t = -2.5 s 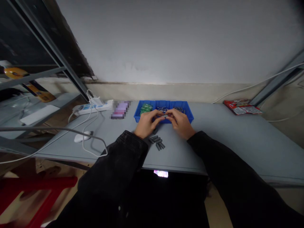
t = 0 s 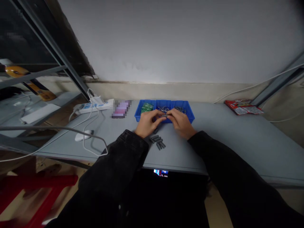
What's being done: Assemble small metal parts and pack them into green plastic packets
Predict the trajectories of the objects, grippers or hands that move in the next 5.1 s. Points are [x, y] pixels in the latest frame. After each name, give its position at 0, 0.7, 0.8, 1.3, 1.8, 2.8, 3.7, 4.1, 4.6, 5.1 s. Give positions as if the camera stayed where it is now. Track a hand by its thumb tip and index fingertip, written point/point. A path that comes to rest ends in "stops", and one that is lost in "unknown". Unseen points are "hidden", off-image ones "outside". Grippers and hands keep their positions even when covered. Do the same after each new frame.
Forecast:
small gray metal cylinder: [166, 116] [167, 114] [168, 112] [168, 112] [168, 112] [168, 113] [167, 113] [166, 115] [184, 103] hidden
left hand: [166, 119]/[164, 116] [164, 117]/[161, 115] [161, 115]/[160, 115] [157, 115]/[159, 124] [157, 117]/[165, 119] [155, 118]/[161, 121] [163, 115]/[165, 109] [164, 117]/[166, 115] [161, 123]/[159, 124] [160, 127]/[159, 127]
right hand: [168, 116]/[166, 117] [170, 114]/[168, 114] [172, 113]/[170, 113] [171, 113]/[170, 113] [171, 113]/[169, 113] [171, 113]/[169, 113] [171, 113]/[168, 114] [169, 116]/[166, 115] [185, 104]/[185, 105] [179, 107]/[178, 108]

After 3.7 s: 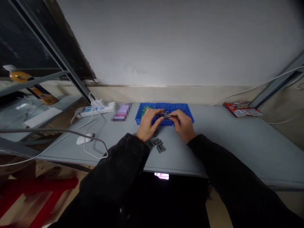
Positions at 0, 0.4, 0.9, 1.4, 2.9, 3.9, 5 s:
small gray metal cylinder: [167, 117] [166, 118] [184, 106] hidden hidden hidden hidden
small gray metal cylinder: hidden hidden hidden hidden [159, 127] [162, 122] [163, 122]
left hand: [164, 118]/[165, 112] [165, 120]/[167, 118] [161, 126]/[159, 126] [160, 130]/[159, 130] [161, 130]/[163, 124] [164, 125]/[162, 122] [163, 125]/[163, 121]
right hand: [171, 117]/[169, 117] [169, 119]/[166, 118] [185, 106]/[185, 108] [179, 111]/[177, 111] [162, 128]/[163, 129] [166, 122]/[164, 122] [166, 122]/[165, 124]

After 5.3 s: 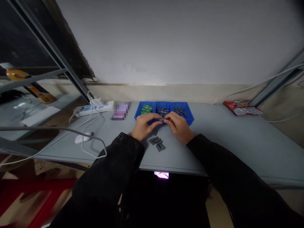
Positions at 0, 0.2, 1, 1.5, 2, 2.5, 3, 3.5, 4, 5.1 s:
small gray metal cylinder: [162, 120] [162, 120] [161, 121] [162, 121] [161, 121] [161, 121] [162, 121] [162, 121] [162, 120] [174, 109]
left hand: [162, 122]/[162, 119] [161, 121]/[161, 120] [159, 120]/[161, 119] [153, 119]/[161, 121] [152, 121]/[157, 126] [159, 119]/[160, 119] [163, 123]/[162, 118] [163, 124]/[163, 120] [163, 123]/[162, 120] [163, 127]/[161, 125]
right hand: [165, 120]/[164, 122] [165, 120]/[165, 122] [165, 121]/[164, 122] [164, 121]/[164, 122] [165, 121]/[164, 123] [164, 122]/[163, 123] [167, 120]/[163, 122] [166, 120]/[166, 124] [166, 121]/[164, 120] [177, 110]/[175, 110]

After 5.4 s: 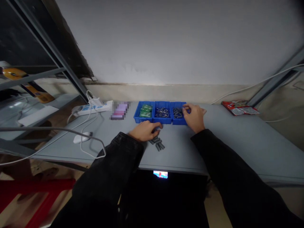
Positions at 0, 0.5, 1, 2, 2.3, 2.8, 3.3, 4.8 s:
left hand: [159, 131]/[162, 129] [161, 126]/[164, 124] [165, 126]/[159, 121] [163, 123]/[161, 122] stops
right hand: [185, 109]/[183, 107] [168, 119]/[166, 119] [163, 124]/[160, 125] [166, 121]/[165, 123] [166, 121]/[164, 122] stops

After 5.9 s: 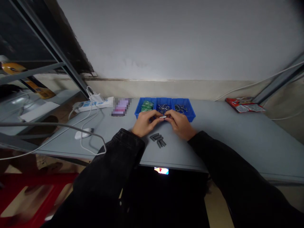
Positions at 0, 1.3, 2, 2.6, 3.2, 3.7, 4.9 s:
small gray metal cylinder: [163, 117] [164, 117] [193, 104] hidden hidden hidden hidden
small gray metal cylinder: hidden hidden hidden hidden [162, 131] [165, 125] [166, 111]
left hand: [164, 119]/[162, 118] [164, 119]/[164, 117] [162, 135]/[160, 131] [164, 134]/[160, 131] [163, 133]/[161, 131] [166, 127]/[165, 125] [165, 112]/[165, 110]
right hand: [166, 118]/[165, 118] [166, 117]/[166, 119] [189, 102]/[189, 99] [179, 107]/[178, 108] [175, 111]/[174, 113] [171, 115]/[169, 117] [168, 113]/[166, 111]

